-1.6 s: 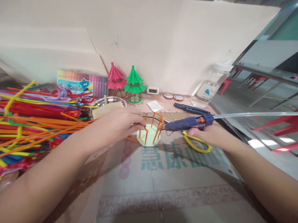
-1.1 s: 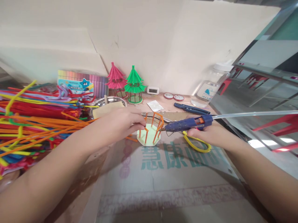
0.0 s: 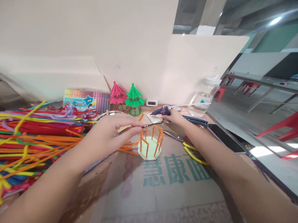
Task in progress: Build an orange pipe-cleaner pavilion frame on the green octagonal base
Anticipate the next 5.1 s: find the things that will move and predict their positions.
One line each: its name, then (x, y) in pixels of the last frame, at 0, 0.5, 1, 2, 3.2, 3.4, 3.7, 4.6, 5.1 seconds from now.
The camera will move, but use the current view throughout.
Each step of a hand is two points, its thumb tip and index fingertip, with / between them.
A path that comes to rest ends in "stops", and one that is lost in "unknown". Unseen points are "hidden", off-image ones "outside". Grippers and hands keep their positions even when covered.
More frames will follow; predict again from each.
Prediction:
orange pavilion frame on green octagonal base: (150, 144) (153, 147) (152, 150) (151, 147) (150, 147) (150, 147) (151, 146) (153, 144) (153, 145)
left hand: (142, 129)/(144, 129) (153, 141)/(154, 144) (154, 148)/(150, 157) (149, 147)/(154, 138) (150, 148)/(152, 145) (150, 148)/(152, 145) (149, 147)/(151, 144) (153, 143)/(153, 142) (153, 144)/(152, 144)
right hand: (163, 116)/(166, 116) (171, 120)/(167, 119) (156, 142)/(153, 142) (157, 140)/(156, 143) (156, 144)/(151, 142) (154, 145)/(151, 143) (163, 139)/(164, 142) (155, 150)/(156, 158) (155, 151)/(155, 158)

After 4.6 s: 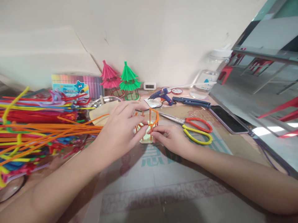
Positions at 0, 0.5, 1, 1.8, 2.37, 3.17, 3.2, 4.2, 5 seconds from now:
orange pavilion frame on green octagonal base: (149, 128) (149, 128) (148, 128) (148, 127) (147, 127) (150, 128) (150, 128) (156, 135) (159, 141)
left hand: (147, 126)/(147, 125) (148, 127)/(147, 128) (148, 126)/(146, 127) (146, 131)/(150, 117) (140, 141)/(134, 119) (144, 138)/(142, 131) (144, 138)/(142, 131) (142, 139)/(141, 134) (146, 144)/(145, 143)
right hand: (151, 134)/(152, 141) (151, 134)/(151, 141) (151, 134)/(151, 142) (154, 133)/(152, 138) (157, 133)/(155, 127) (162, 127)/(161, 125) (162, 128)/(162, 126) (165, 127)/(160, 130) (165, 128)/(158, 127)

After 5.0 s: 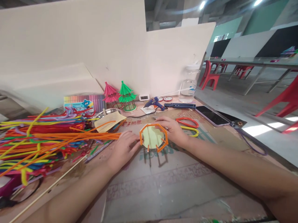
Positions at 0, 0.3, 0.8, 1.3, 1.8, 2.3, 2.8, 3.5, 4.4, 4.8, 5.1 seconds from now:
orange pavilion frame on green octagonal base: (153, 138) (152, 135) (151, 132) (152, 131) (152, 130) (150, 126) stops
left hand: (142, 142)/(142, 142) (143, 143)/(142, 144) (143, 140)/(141, 143) (144, 140)/(144, 141) (143, 141)/(143, 136) (146, 136)/(145, 136) (146, 135)/(145, 137) (146, 136)/(145, 138) (143, 135)/(144, 134) stops
right hand: (156, 126)/(151, 126) (157, 127)/(150, 126) (160, 122)/(156, 119) (164, 124)/(164, 123) (159, 137)/(160, 132) (161, 127)/(162, 129) (149, 131)/(149, 131) (151, 130)/(149, 132) (155, 135)/(152, 136) stops

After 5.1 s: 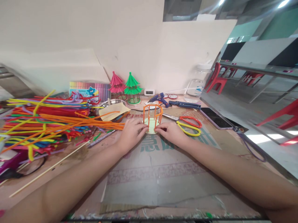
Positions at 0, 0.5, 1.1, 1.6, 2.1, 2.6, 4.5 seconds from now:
left hand: (148, 128)/(148, 128) (136, 117)/(137, 119) (126, 120)/(128, 122) (104, 105)/(107, 106) (132, 121)/(130, 115) (128, 122)/(125, 118) (124, 122)/(122, 117)
right hand: (156, 130)/(154, 132) (158, 128)/(157, 132) (175, 107)/(173, 109) (174, 120)/(173, 119) stops

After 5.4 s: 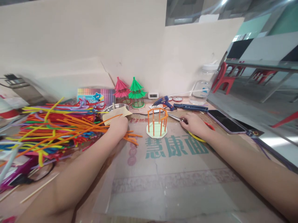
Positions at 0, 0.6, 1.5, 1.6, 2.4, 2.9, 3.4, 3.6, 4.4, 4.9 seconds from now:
short orange pipe cleaner piece: hidden hidden (156, 118) (155, 112) (162, 119) (167, 114) (164, 117) (163, 118) (162, 118) (168, 98)
right hand: (181, 121)/(179, 121) (181, 122)/(179, 120) (169, 109)/(166, 109) (162, 114)/(158, 109) (167, 120)/(163, 123) (188, 103)/(189, 112) (170, 116)/(166, 119) (169, 117)/(164, 119) (171, 117)/(166, 119) (189, 96)/(185, 97)

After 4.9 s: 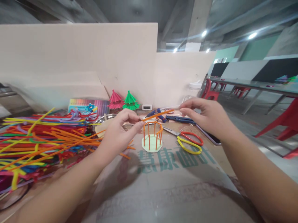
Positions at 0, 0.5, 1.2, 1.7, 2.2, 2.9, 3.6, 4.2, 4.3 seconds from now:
short orange pipe cleaner piece: (159, 115) (153, 122) (154, 130) (153, 131) (154, 133) stops
left hand: (143, 123)/(140, 125) (144, 122)/(146, 121) (149, 132)/(150, 131) (147, 132)/(146, 133) (148, 135)/(151, 133) (151, 135)/(151, 134) stops
right hand: (177, 113)/(174, 113) (165, 124)/(157, 122) (161, 130)/(157, 130) (161, 130)/(158, 132) (164, 132)/(163, 134) (163, 134)/(159, 134) (163, 134)/(161, 136) (161, 134)/(160, 135) (161, 134)/(160, 135)

